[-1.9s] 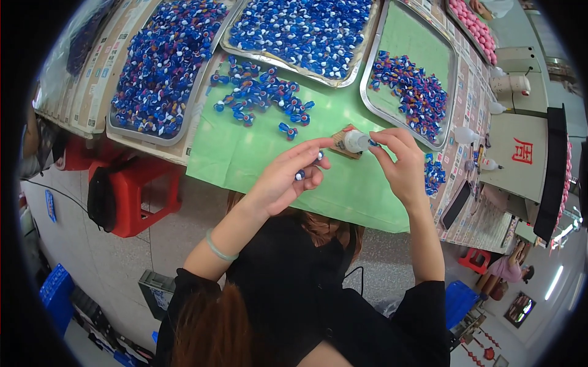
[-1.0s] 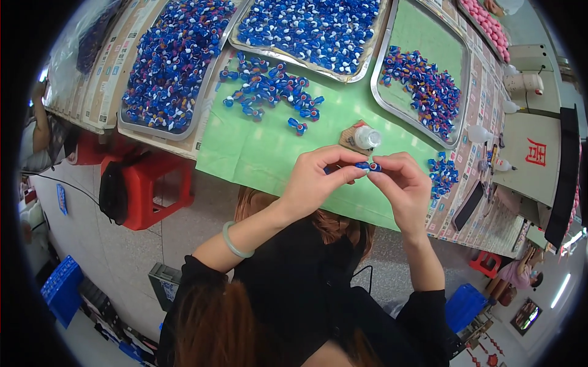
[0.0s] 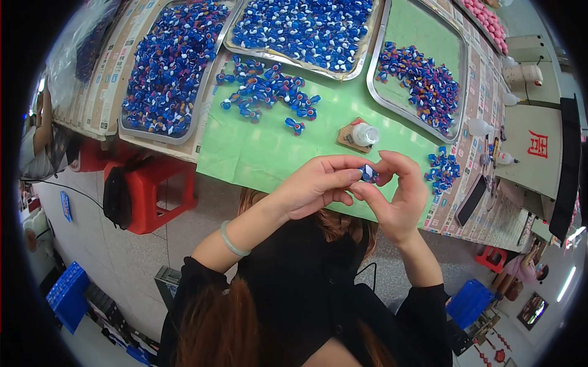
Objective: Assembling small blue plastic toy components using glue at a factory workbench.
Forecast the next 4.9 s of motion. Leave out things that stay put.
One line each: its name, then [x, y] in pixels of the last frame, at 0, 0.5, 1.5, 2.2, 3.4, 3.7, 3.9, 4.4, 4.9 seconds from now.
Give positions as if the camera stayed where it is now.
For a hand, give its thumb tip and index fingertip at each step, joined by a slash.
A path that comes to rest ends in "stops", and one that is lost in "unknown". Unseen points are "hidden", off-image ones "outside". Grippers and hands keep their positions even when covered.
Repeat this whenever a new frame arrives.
blue toy head piece: [370, 174] [371, 186] hidden hidden hidden hidden hidden hidden hidden
blue and white toy body: [324, 172] [322, 173] [291, 138] [339, 119] [327, 142] [339, 141] [351, 144] [370, 156] [371, 181]
blue toy head piece: hidden hidden hidden [426, 129] [383, 136] [379, 140] [397, 135] [384, 156] [383, 182]
left hand: [354, 172]/[370, 165] [349, 180]/[362, 169] [282, 131]/[294, 126] [318, 107]/[349, 108] [320, 134]/[339, 133] [334, 142]/[343, 134] [345, 146]/[352, 140] [366, 159]/[372, 151] [366, 183]/[371, 170]
right hand: [355, 185]/[380, 155] [360, 194]/[383, 186] [383, 84]/[383, 77] [433, 135]/[431, 119] [387, 141]/[385, 128] [386, 146]/[383, 133] [399, 141]/[398, 129] [387, 166]/[383, 150] [379, 189]/[385, 176]

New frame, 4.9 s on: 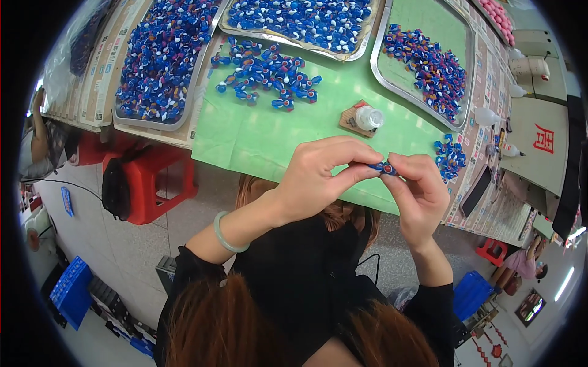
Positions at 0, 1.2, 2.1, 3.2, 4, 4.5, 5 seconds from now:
white squeeze glue bottle: [486, 117] [487, 122] [416, 137] [422, 134] [484, 120] stops
handful of blue toy bodies: hidden hidden hidden hidden hidden outside [316, 20]
left hand: [370, 169]/[376, 156] [280, 91]/[275, 73] [342, 13]/outside [345, 17]/outside outside outside outside
right hand: [385, 176]/[390, 162] [483, 120]/[486, 116] [415, 145]/[420, 126] [415, 148]/[420, 124] [483, 119]/[490, 118] [431, 85]/[433, 77] [412, 68]/[409, 59]

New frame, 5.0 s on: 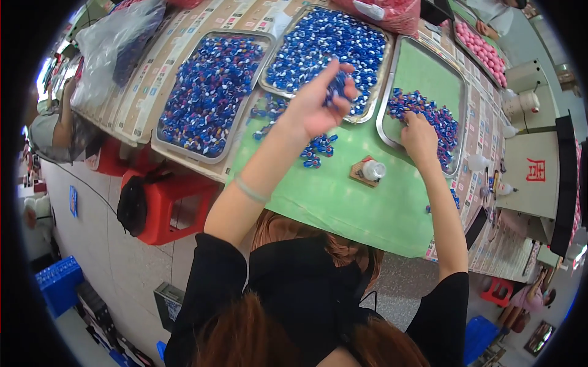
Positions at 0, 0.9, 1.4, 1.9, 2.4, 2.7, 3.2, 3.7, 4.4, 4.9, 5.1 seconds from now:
handful of blue toy bodies: [336, 88] [331, 193] [339, 203] [346, 205] [346, 195] [346, 194] [346, 201] [354, 208] [345, 197] stops
blue toy head piece: hidden [384, 171] [390, 167] [382, 187] [382, 192] [383, 191] [381, 198] stops
blue and white toy body: hidden [340, 174] [353, 184] [370, 190] [374, 192] [374, 192] [372, 199] [379, 202] [374, 192] stops
left hand: [331, 61]/[348, 69] [336, 166]/[348, 174] [351, 180]/[363, 182] [365, 190]/[371, 189] [369, 193]/[373, 192] [368, 194]/[372, 194] [368, 204]/[371, 199] [375, 206]/[375, 199] [366, 193]/[372, 192] stops
right hand: [411, 125]/[410, 117] [393, 177]/[394, 168] [399, 177]/[400, 164] [387, 198]/[386, 185] [386, 203]/[386, 190] [385, 203]/[386, 191] [380, 211]/[384, 198] [391, 192]/[389, 193] [408, 207]/[405, 203] [388, 211]/[396, 195] [388, 213]/[399, 196]

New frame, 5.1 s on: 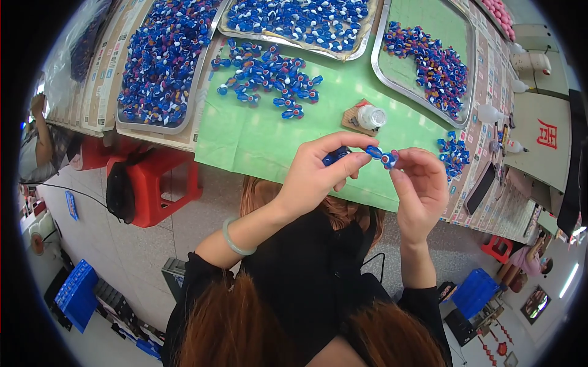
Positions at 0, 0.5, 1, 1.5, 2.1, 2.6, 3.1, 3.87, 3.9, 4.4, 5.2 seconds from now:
handful of blue toy bodies: [336, 156] [339, 170] [262, 146] [324, 153] [328, 159] [340, 162] [339, 159] [301, 145] [302, 146] [315, 157] [326, 165]
blue toy head piece: [389, 160] [386, 167] [293, 120] stops
blue and white toy body: [374, 152] [374, 157] [329, 137] [283, 119] stops
blue toy head piece: hidden hidden hidden [422, 71] [388, 117] [382, 141] [381, 159] [333, 142] [319, 134] [262, 111] [262, 111]
blue and white toy body: hidden hidden hidden [337, 131] [346, 132] [363, 141] [369, 157] [322, 139] [309, 132] [251, 113] [251, 113]
blue and white toy body: hidden hidden hidden hidden hidden hidden hidden hidden hidden [322, 137] [340, 140]
left hand: [363, 156]/[373, 145] [361, 158]/[373, 151] [272, 121]/[281, 110] [328, 119]/[353, 121] [341, 131]/[352, 127] [358, 140]/[365, 136] [364, 164]/[371, 153] [318, 147]/[318, 133] [312, 142]/[312, 128] [312, 119]/[341, 129] [332, 128]/[351, 131]
right hand: [393, 174]/[406, 153] [388, 183]/[408, 160] [435, 117]/[438, 108] [428, 84]/[427, 70] [395, 122]/[396, 113] [390, 147]/[387, 131] [381, 167]/[384, 154] [404, 142]/[419, 124] [412, 131]/[424, 115] [421, 74]/[423, 62] [400, 127]/[401, 114]

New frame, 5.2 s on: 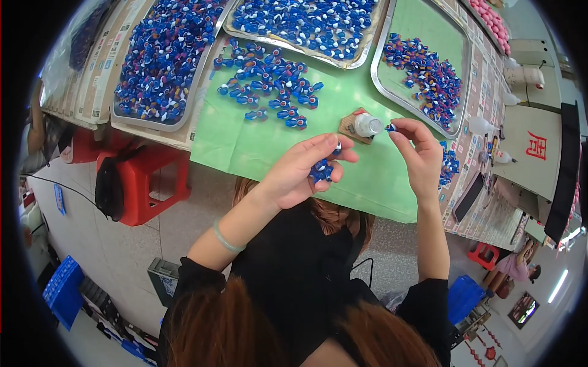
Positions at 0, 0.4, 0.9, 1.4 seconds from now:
handful of blue toy bodies: [322, 171] [324, 171] [330, 168] [332, 164]
blue toy head piece: [390, 128] [393, 129] [374, 155] [375, 166]
blue and white toy body: [336, 147] [344, 143] [360, 155] [362, 163]
left hand: [330, 134]/[348, 138] [340, 141]/[354, 137] [356, 157]/[361, 150] [360, 168]/[365, 158]
right hand: [395, 136]/[396, 123] [395, 136]/[393, 122] [379, 162]/[374, 147] [374, 175]/[381, 158]

